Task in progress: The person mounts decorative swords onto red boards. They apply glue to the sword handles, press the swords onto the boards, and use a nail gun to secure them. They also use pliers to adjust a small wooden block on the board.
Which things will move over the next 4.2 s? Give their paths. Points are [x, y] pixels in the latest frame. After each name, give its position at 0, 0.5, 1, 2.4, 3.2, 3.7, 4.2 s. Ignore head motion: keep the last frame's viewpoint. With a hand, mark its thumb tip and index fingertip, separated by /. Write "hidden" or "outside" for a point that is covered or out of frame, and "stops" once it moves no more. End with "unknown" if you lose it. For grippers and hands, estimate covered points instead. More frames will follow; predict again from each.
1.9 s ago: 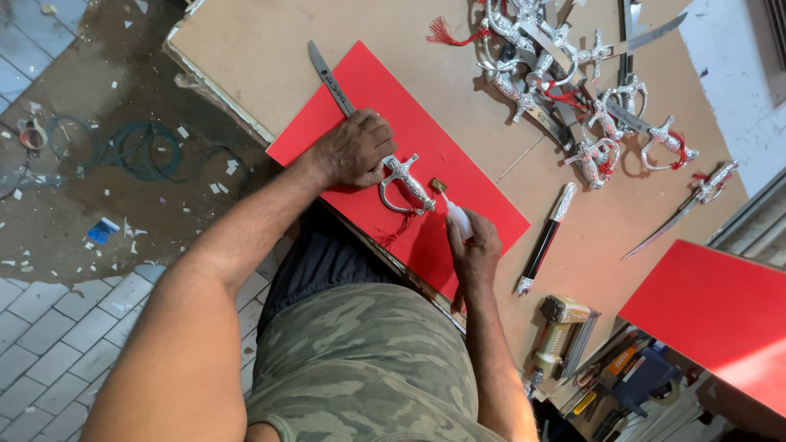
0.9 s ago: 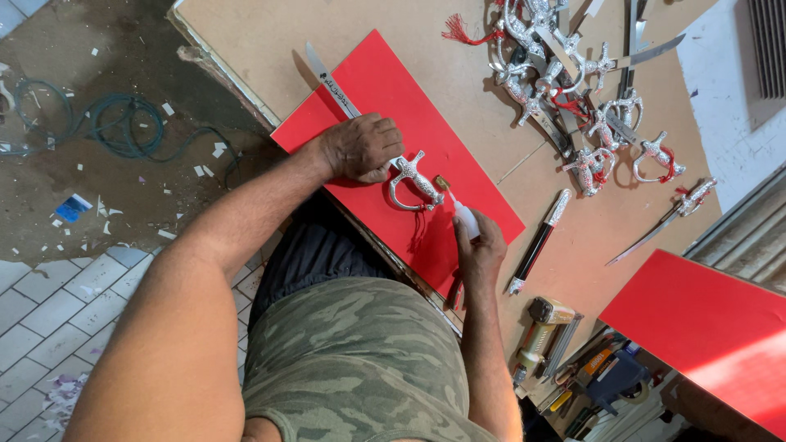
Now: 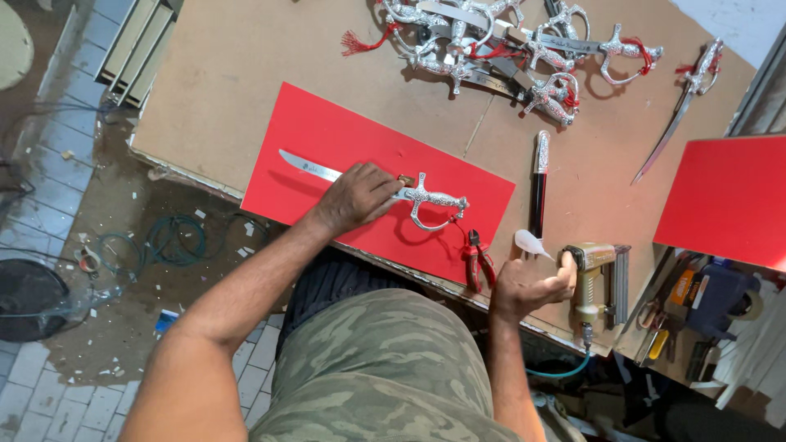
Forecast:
small silver sword with red tassel: [375, 188] [388, 186] [398, 183] [404, 186] stops
left hand: [394, 202]/[400, 185] [417, 201]/[421, 185] [416, 190]/[421, 170] [415, 185]/[420, 167] [420, 177]/[421, 163] stops
right hand: [520, 254]/[560, 248] [462, 214]/[464, 197] [474, 204]/[474, 189] [423, 188]/[421, 177] [425, 181]/[424, 171] [424, 193]/[423, 178] [424, 173]/[427, 167]

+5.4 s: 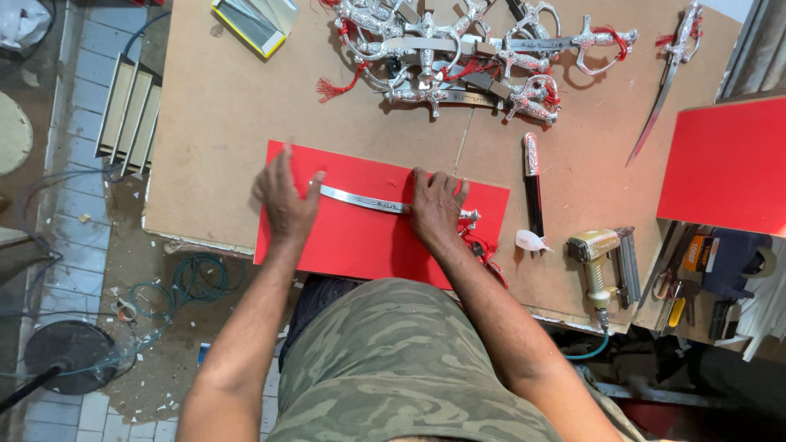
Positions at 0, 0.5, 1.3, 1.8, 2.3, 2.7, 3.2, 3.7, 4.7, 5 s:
left hand: [328, 170]/[286, 136] [267, 172]/[237, 148] [256, 177]/[216, 148] [244, 183]/[205, 156] [239, 184]/[203, 157] [241, 185]/[205, 157] [243, 184]/[209, 155] stops
right hand: [404, 206]/[415, 165] [402, 206]/[415, 157] [396, 206]/[400, 144] [397, 209]/[395, 152] [397, 208]/[391, 152] [393, 208]/[390, 150] [394, 203]/[390, 148] [394, 206]/[388, 149] [389, 206]/[385, 143] [386, 210]/[385, 143]

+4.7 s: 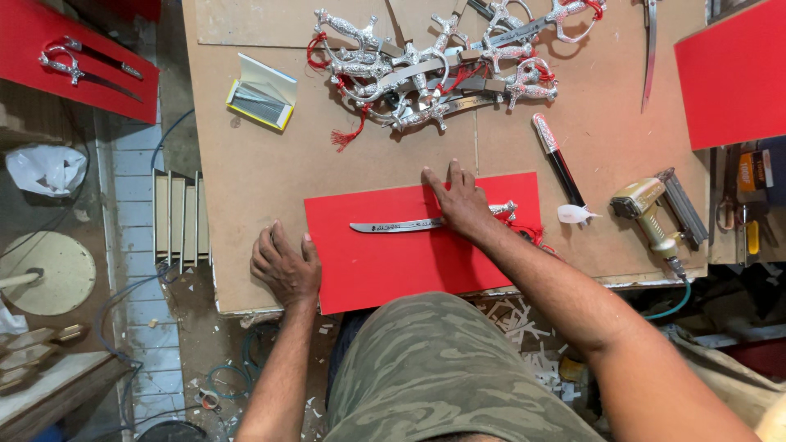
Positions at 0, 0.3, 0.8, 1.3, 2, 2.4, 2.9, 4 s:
left hand: [307, 233]/[273, 217] [306, 234]/[272, 217] [305, 235]/[271, 220] [305, 230]/[273, 215] [307, 231]/[272, 216] [433, 236]/[426, 209] [444, 227]/[440, 220] [436, 228]/[434, 191]
right hand: [437, 216]/[417, 159] [436, 221]/[417, 159] [431, 229]/[423, 165] [434, 226]/[426, 155] [433, 229]/[426, 148] [434, 230]/[428, 147] stops

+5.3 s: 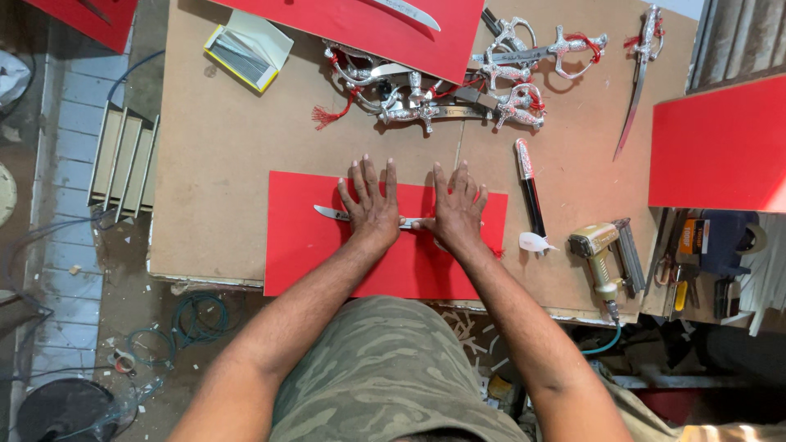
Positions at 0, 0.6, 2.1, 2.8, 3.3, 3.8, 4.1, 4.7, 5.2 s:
right hand: [407, 228]/[437, 159] [410, 223]/[425, 155] [417, 217]/[430, 154] stops

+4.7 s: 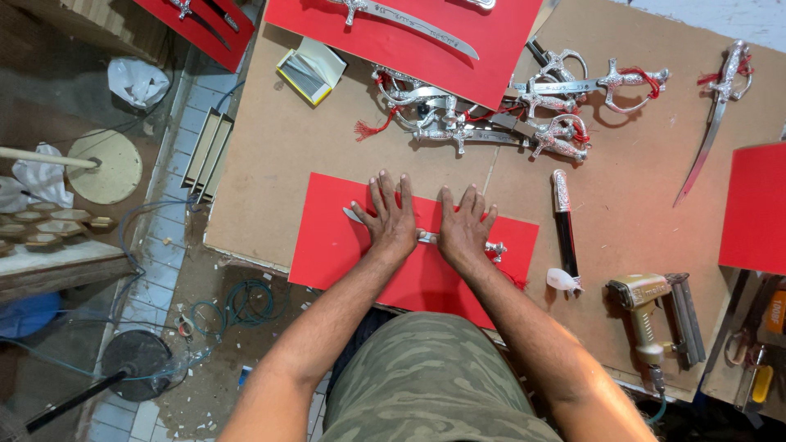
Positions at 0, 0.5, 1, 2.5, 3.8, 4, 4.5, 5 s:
left hand: [424, 229]/[401, 169] [424, 231]/[403, 170] [427, 232]/[409, 170] [354, 266]/[340, 245] [260, 167]/[232, 151] [256, 166]/[230, 151] [252, 163]/[227, 149] [248, 166]/[222, 149]
right hand: [438, 232]/[446, 182] [432, 233]/[448, 181] [433, 237]/[452, 186] [430, 242]/[426, 234] [366, 183]/[400, 145] [365, 183]/[398, 146] [362, 185]/[392, 147] [356, 188]/[385, 151]

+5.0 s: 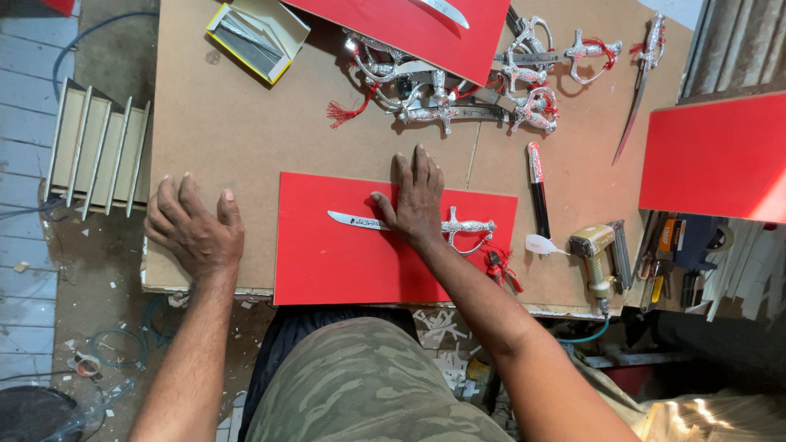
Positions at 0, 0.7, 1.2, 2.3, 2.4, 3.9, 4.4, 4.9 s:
left hand: [228, 180]/[183, 162] [229, 180]/[184, 161] [229, 181]/[184, 162] [228, 183]/[185, 161] [228, 184]/[183, 162] [198, 198]/[145, 178] [200, 199]/[147, 179] [196, 196]/[141, 176]

